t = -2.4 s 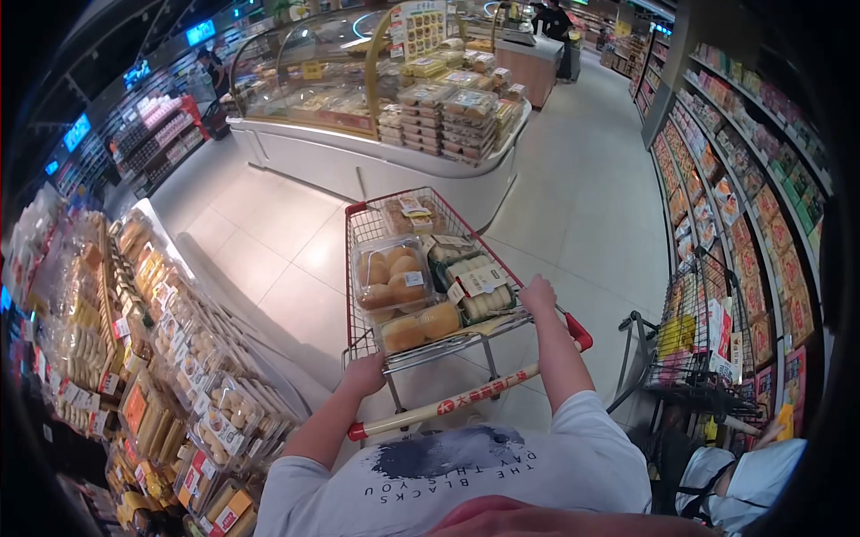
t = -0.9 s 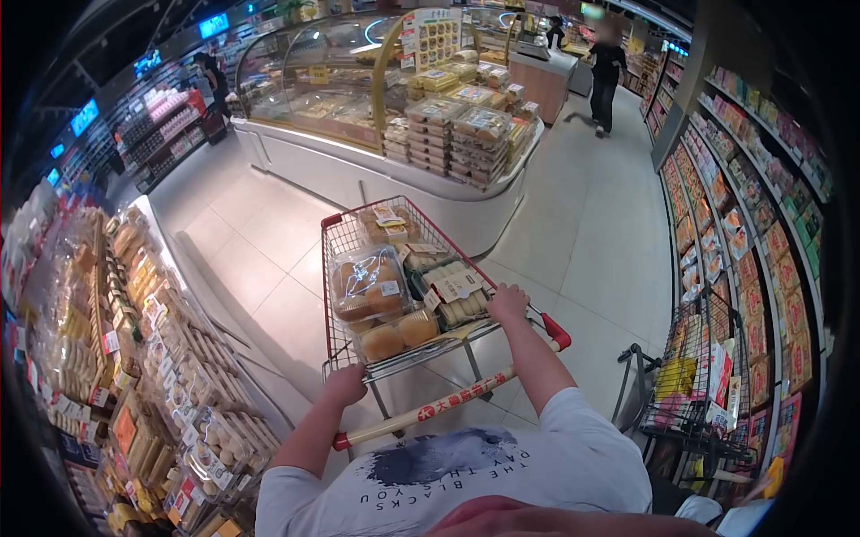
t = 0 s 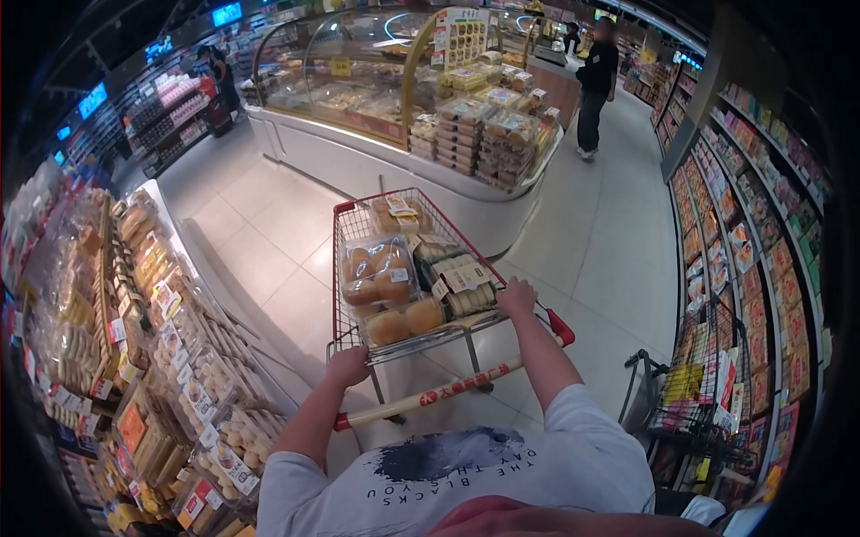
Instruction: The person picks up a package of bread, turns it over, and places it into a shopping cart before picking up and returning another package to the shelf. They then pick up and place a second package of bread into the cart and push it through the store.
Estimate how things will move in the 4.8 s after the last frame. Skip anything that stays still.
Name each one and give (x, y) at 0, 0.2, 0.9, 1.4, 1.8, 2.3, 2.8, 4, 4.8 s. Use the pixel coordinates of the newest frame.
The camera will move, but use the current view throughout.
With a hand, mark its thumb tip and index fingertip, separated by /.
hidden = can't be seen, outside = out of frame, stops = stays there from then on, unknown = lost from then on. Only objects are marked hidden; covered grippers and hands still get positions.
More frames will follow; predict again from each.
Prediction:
red-trimmed wire shopping cart: (417, 289) (412, 282) (410, 238) (391, 216) (370, 205) (344, 192) (332, 165) (277, 144) (252, 124)
green tray of white bread: (464, 285) (456, 281) (447, 230) (423, 207) (402, 194) (374, 180) (358, 155) (298, 129) (266, 114)
green tray of white bread: (437, 250) (430, 245) (419, 201) (397, 184) (375, 174) (347, 162) (333, 142) (278, 124) (252, 110)
clear box of golden buns: (376, 273) (373, 267) (372, 229) (357, 212) (336, 202) (312, 193) (304, 168) (256, 148) (234, 127)
left hand: (365, 367)/(363, 358) (356, 362)/(358, 353) (364, 322)/(361, 316) (359, 298)/(355, 291) (344, 281)/(341, 276) (323, 260)/(320, 255) (312, 225)/(310, 222) (270, 183)/(267, 181) (243, 157)/(240, 157)
right hand: (504, 292)/(512, 286) (498, 287)/(507, 281) (475, 238)/(483, 231) (452, 212)/(458, 205) (434, 198)/(441, 192) (409, 178)/(416, 174) (381, 156)/(387, 151) (322, 127)/(328, 124) (279, 113)/(281, 111)

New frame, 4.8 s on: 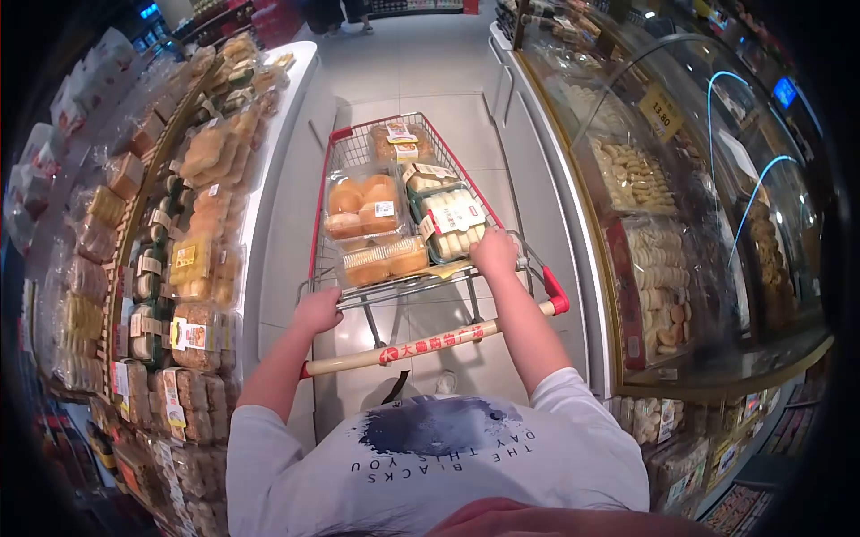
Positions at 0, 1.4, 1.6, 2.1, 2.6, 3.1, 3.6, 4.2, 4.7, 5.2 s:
red-trimmed wire shopping cart: (406, 226) (384, 108) (365, 91) (324, 59) (323, 31) (349, 11) (366, 7) outside outside outside
green tray of white bread: (453, 220) (411, 68) (392, 46) (350, 3) outside outside outside outside outside outside
green tray of white bread: (430, 179) (400, 55) (378, 37) (326, 10) outside outside outside outside outside outside
clear box of golden buns: (363, 205) (353, 89) (334, 74) (300, 53) (318, 21) outside outside stops
left hand: (335, 314)/(334, 302) (326, 114)/(327, 108) (322, 95)/(320, 90) (338, 34)/(333, 33) outside outside outside outside outside outside
right hand: (478, 245)/(488, 237) (413, 79)/(419, 79) (397, 52)/(402, 53) (362, 5)/(364, 5) outside outside outside outside outside outside

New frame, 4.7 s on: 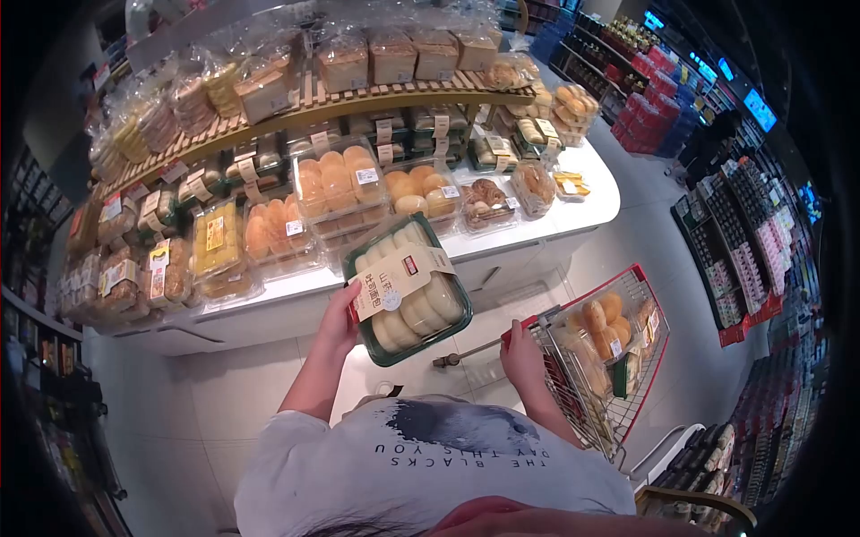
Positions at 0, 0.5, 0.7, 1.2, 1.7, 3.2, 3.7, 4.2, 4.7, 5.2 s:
red-trimmed wire shopping cart: (605, 356) (597, 352) (604, 338) (621, 314) (628, 301) (635, 268) (635, 268) (635, 268) (630, 285) (644, 304)
green tray of white bread: (406, 287) (400, 272) (422, 262) (496, 221) (508, 181) (499, 128) (486, 135) stops
green tray of white bread: (626, 375) (626, 351) (637, 333) (669, 289) (668, 238) hidden hidden hidden (672, 232) (698, 279)
clear box of golden buns: (605, 325) (608, 314) (614, 304) (630, 283) (636, 275) (636, 275) (636, 275) (636, 275) (632, 266) (643, 280)
left hand: (356, 280)/(375, 279) (360, 250)/(368, 252) (393, 232)/(403, 236) (499, 188)/(498, 194) (505, 148)/(505, 154) (490, 119)/(484, 129) (480, 134)/(481, 141) (474, 138)/(477, 146) (537, 181)/(535, 190) (589, 248)/(585, 253)
right hand: (503, 345)/(516, 323) (517, 309)/(529, 291) (536, 289)/(546, 274) (575, 248)/(584, 239) (577, 218)/(595, 213) (523, 104)/(522, 110) (510, 114)/(511, 121) (536, 109)/(539, 110) (584, 222)/(592, 223) (605, 282)/(609, 281)

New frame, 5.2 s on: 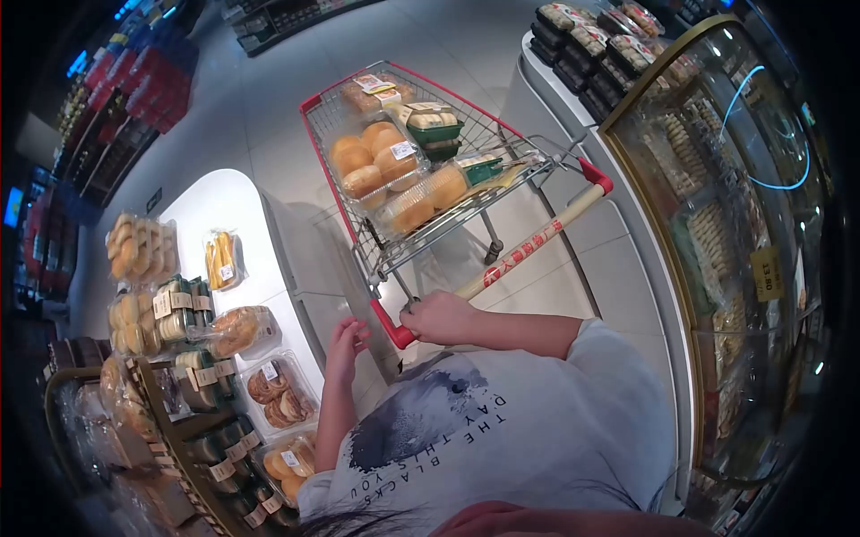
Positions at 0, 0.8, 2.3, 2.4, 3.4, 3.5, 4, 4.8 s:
red-trimmed wire shopping cart: (417, 168) (464, 136) (435, 117) stops
green tray of white bread: (430, 124) (467, 74) (453, 87) (459, 79) (187, 254) (178, 256) (139, 289) (148, 290)
clear box of golden buns: (375, 160) (429, 136) (418, 125) (418, 125) hidden hidden hidden hidden
left hand: (353, 323)/(357, 318) (410, 236)/(412, 237) (324, 156)/(327, 155) (318, 158)/(320, 156) (216, 294)/(203, 290) (190, 289)/(186, 290) (142, 316)/(153, 316) (156, 288)/(144, 292)
right hand: (421, 335)/(417, 322) (556, 223)/(569, 231) (468, 76)/(470, 85) (470, 67)/(480, 72) (188, 229)/(168, 208) (173, 226)/(170, 210) (133, 264)/(137, 262) (215, 144)/(219, 140)

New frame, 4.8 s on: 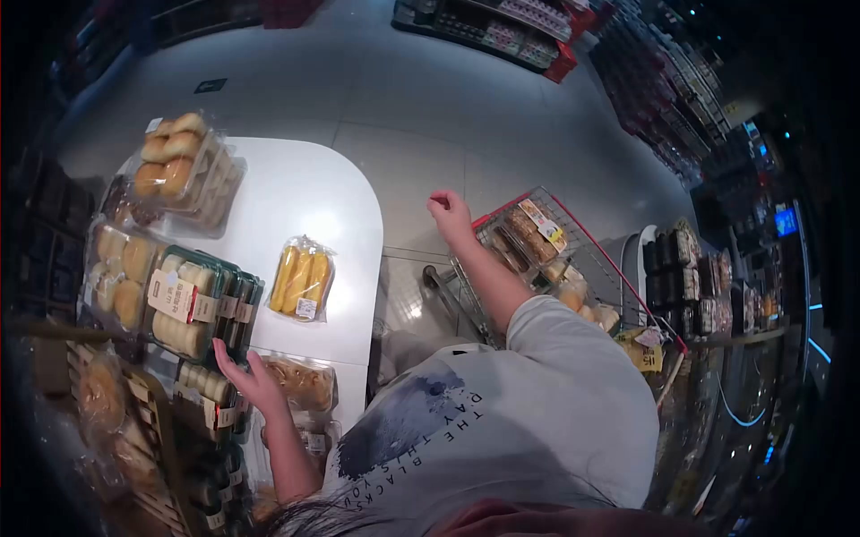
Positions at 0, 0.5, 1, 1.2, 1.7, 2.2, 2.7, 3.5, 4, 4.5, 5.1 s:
clear box of golden buns: hidden (569, 317) (562, 317) (554, 313) (589, 300) (548, 261) (438, 288) (311, 215) (271, 196) stops
left hand: (248, 353)/(216, 341) (484, 322)/(483, 304) (566, 305)/(558, 285) (560, 293)/(539, 287) (580, 290)/(567, 275) (531, 315)/(500, 274) (428, 343)/(404, 335) (303, 321)/(292, 314) (308, 261)/(303, 263) (320, 259)/(313, 254) (438, 287)/(434, 276)
right hand: (427, 201)/(430, 196) (611, 322)/(611, 320) (588, 334)/(582, 341) (588, 330)/(575, 336) (613, 326)/(610, 321) (594, 287)/(590, 257) (495, 271)/(481, 271) (347, 189)/(343, 188) (283, 162)/(282, 164) (304, 151)/(315, 143) (588, 266)/(584, 269)

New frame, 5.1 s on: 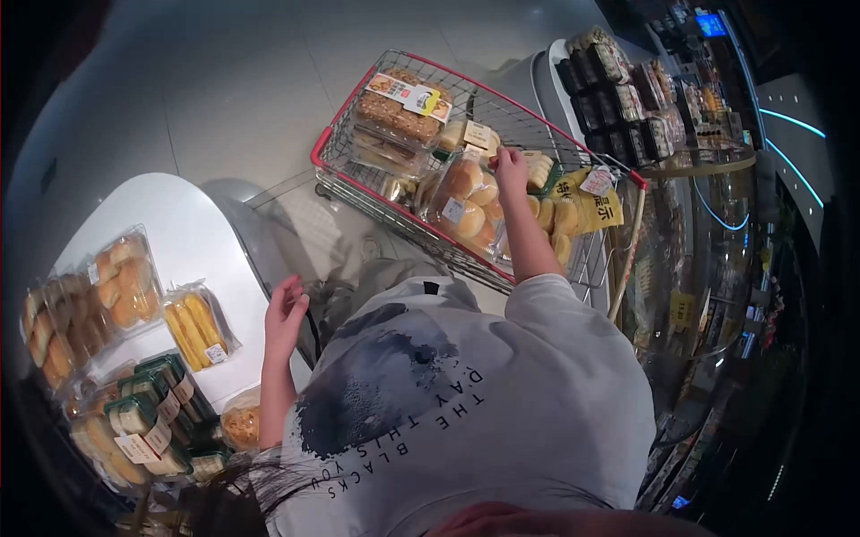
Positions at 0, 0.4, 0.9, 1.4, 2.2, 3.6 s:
clear box of golden buns: (469, 204) (456, 205) (465, 192) (385, 167) (151, 332) (99, 314)
left hand: (304, 298)/(296, 278) (458, 211)/(450, 185) (486, 184)/(462, 176) (353, 266)/(257, 229) (170, 416)/(167, 412) (209, 347)/(222, 333)
right hand: (499, 147)/(495, 151) (493, 223)/(502, 229) (516, 211)/(519, 217) (489, 188)/(479, 120) (162, 285)/(164, 270) (240, 126)/(243, 124)

